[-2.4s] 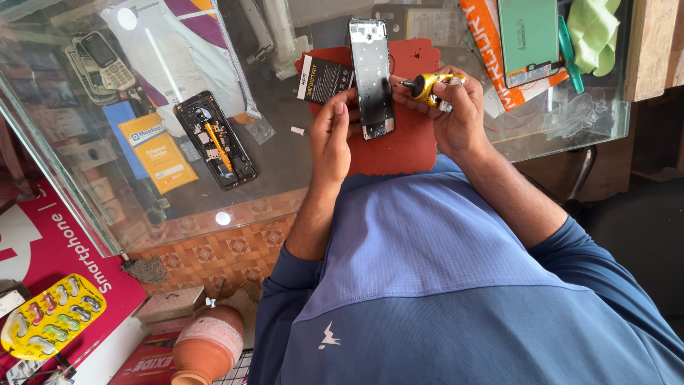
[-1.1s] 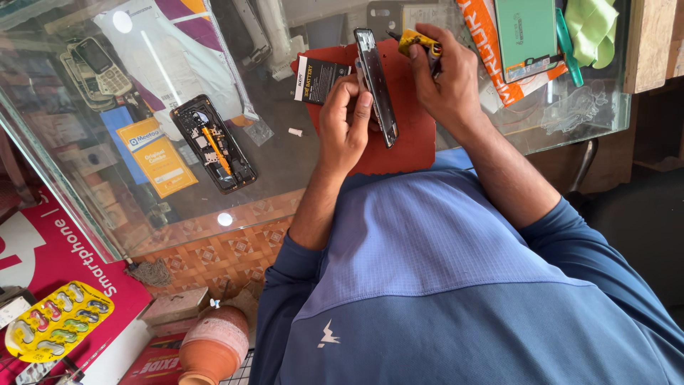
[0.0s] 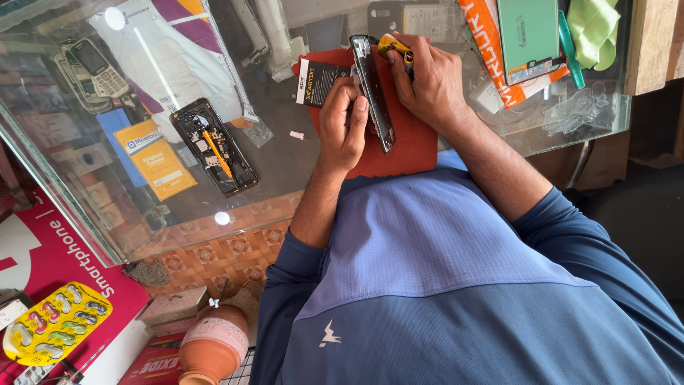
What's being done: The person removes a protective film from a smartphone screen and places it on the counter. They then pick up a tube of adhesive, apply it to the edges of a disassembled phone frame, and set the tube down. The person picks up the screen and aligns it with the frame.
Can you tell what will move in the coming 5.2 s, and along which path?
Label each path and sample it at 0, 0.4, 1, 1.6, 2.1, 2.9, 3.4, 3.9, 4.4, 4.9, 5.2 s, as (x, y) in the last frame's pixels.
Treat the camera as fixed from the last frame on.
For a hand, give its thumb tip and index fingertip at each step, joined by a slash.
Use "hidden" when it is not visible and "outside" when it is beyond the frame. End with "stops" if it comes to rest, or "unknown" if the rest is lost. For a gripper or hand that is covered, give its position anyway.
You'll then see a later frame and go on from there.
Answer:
yellow adhesive tube: (394, 49) (394, 50) (393, 51) (393, 55) (394, 59) (396, 67) (397, 72) (399, 78) (401, 87) (402, 91) (403, 95)
right hand: (391, 53)/(398, 36) (390, 54)/(397, 37) (390, 56)/(397, 42) (390, 60)/(398, 46) (391, 65)/(399, 53) (392, 71)/(399, 59) (395, 77)/(400, 65) (395, 85)/(401, 71) (397, 92)/(403, 78) (398, 96)/(403, 83) (400, 100)/(405, 87)

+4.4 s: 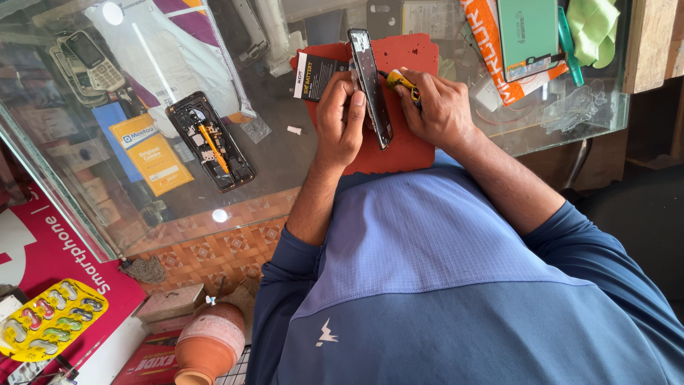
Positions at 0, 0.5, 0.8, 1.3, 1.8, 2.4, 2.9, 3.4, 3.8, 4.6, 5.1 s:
yellow adhesive tube: (403, 82) (404, 87) (405, 91) (407, 98) (408, 103) (410, 109) (411, 112) (413, 116) (413, 119) (415, 125) (416, 129)
right hand: (400, 88)/(405, 74) (400, 92)/(405, 78) (402, 96)/(407, 83) (403, 104)/(406, 88) (405, 108)/(407, 92) (407, 113)/(410, 97) (408, 117)/(412, 102) (409, 121)/(412, 106) (410, 124)/(414, 109) (412, 130)/(416, 115) (413, 134)/(417, 121)

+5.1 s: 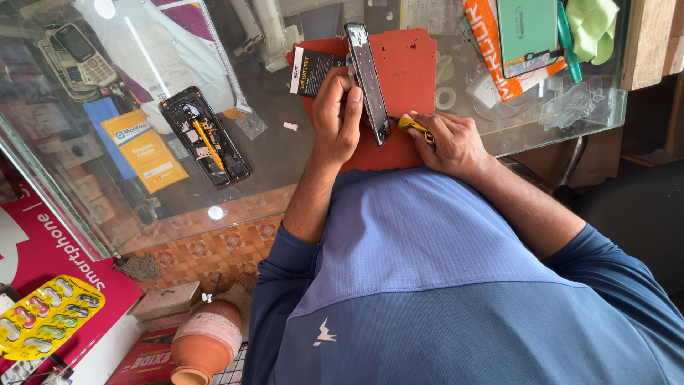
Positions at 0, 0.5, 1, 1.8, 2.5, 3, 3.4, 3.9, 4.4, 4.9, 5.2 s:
black and silver phone frame: (368, 82) (368, 81) (367, 82) (367, 82) (358, 71) (365, 73) (363, 68) (360, 63) stops
yellow adhesive tube: (415, 126) (417, 130) (418, 134) (420, 137) (453, 104) (428, 86) (443, 97) (428, 121) (416, 120) stops
left hand: (357, 87)/(361, 94) (356, 87)/(361, 93) (356, 87)/(362, 91) (355, 86)/(360, 92) (338, 83)/(343, 91) (342, 87)/(347, 93) (340, 84)/(345, 87) (335, 83)/(341, 78) (336, 83)/(342, 81) stops
right hand: (411, 131)/(415, 118) (412, 136)/(416, 120) (413, 139)/(417, 125) (414, 143)/(417, 129) (451, 110)/(450, 90) (426, 89)/(429, 73) (444, 94)/(441, 89) (428, 120)/(428, 109) (413, 124)/(418, 111) stops

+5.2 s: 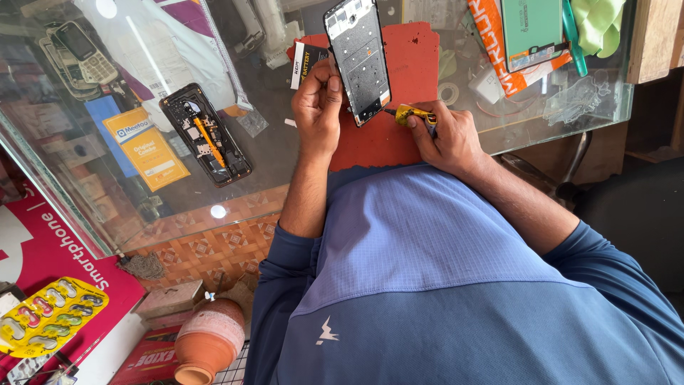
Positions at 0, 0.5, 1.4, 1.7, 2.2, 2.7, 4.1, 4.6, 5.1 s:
black and silver phone frame: (359, 61) (359, 60) (359, 60) (359, 60) (359, 60) (358, 60) (337, 77) (330, 86) (333, 87)
yellow adhesive tube: (416, 115) (420, 112) (420, 111) (420, 111) (421, 111) (418, 113) (483, 156) (452, 165) (451, 161)
left hand: (336, 80)/(341, 83) (335, 78)/(341, 80) (335, 79)/(342, 80) (336, 80)/(341, 81) (336, 80)/(342, 81) (336, 80)/(341, 81) (304, 105)/(310, 103) (304, 128)/(316, 120) (308, 131)/(319, 123)
right hand: (411, 120)/(416, 107) (418, 114)/(424, 106) (415, 114)/(423, 107) (417, 114)/(424, 107) (418, 113)/(424, 107) (415, 115)/(422, 108) (481, 153)/(487, 132) (452, 161)/(456, 142) (447, 158)/(452, 140)

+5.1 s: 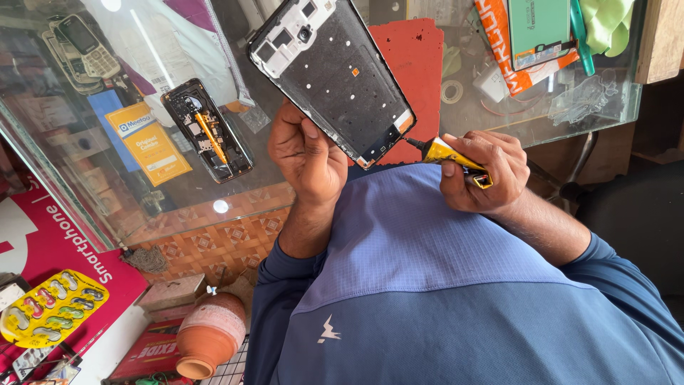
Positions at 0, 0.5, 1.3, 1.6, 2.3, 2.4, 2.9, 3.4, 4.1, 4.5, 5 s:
black and silver phone frame: (335, 80) (336, 81) (371, 72) (395, 86) (393, 83) (393, 83) (393, 83) (393, 83) (381, 80) (371, 84) (374, 74)
yellow adhesive tube: (453, 156) (457, 153) (523, 72) (505, 65) (364, 131) (342, 143) (434, 81) (484, 31) (457, 28) (476, 84) (440, 67)
left hand: (309, 125)/(321, 117) (312, 124)/(323, 121) (336, 85)/(347, 83) (368, 85)/(375, 82) (352, 164)/(352, 109) (332, 153)/(341, 118) (323, 167)/(305, 128) (322, 156)/(333, 133) (310, 138)/(320, 106) (285, 102)/(303, 64) (285, 88)/(310, 36)
right hand: (449, 154)/(454, 136) (452, 149)/(457, 132) (523, 81)/(526, 68) (506, 70)/(509, 54) (371, 133)/(375, 115) (357, 154)/(356, 134) (439, 88)/(438, 79) (498, 26)/(484, 23) (464, 25)/(443, 25) (483, 82)/(461, 82) (436, 70)/(437, 45)

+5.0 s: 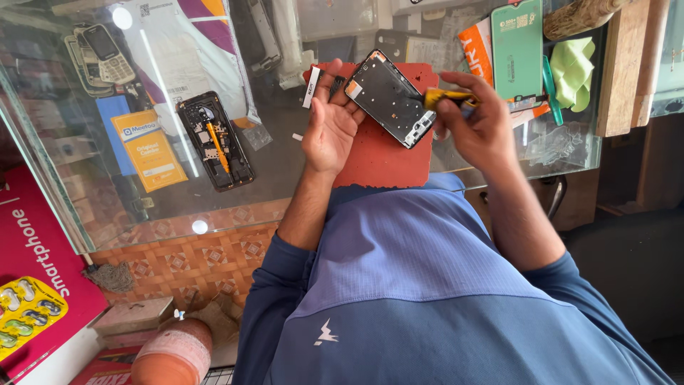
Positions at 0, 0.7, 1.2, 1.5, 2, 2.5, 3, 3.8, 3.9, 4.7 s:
yellow adhesive tube: (447, 99) (412, 74) (421, 83) (427, 89) (439, 102) (457, 108) (391, 96) (399, 112) (401, 116) (422, 135)
left hand: (313, 100)/(337, 61) (318, 102)/(340, 59) (319, 101)/(340, 57) (320, 101)/(341, 57) (318, 100)/(340, 57) (319, 99)/(340, 56) (324, 105)/(343, 56) stops
right hand: (444, 102)/(446, 82) (412, 77)/(418, 68) (421, 86)/(428, 80) (428, 92)/(436, 88) (440, 104)/(446, 100) (455, 110)/(463, 104) (401, 108)/(395, 84) (409, 121)/(402, 104) (411, 124)/(406, 107) (427, 143)/(427, 130)

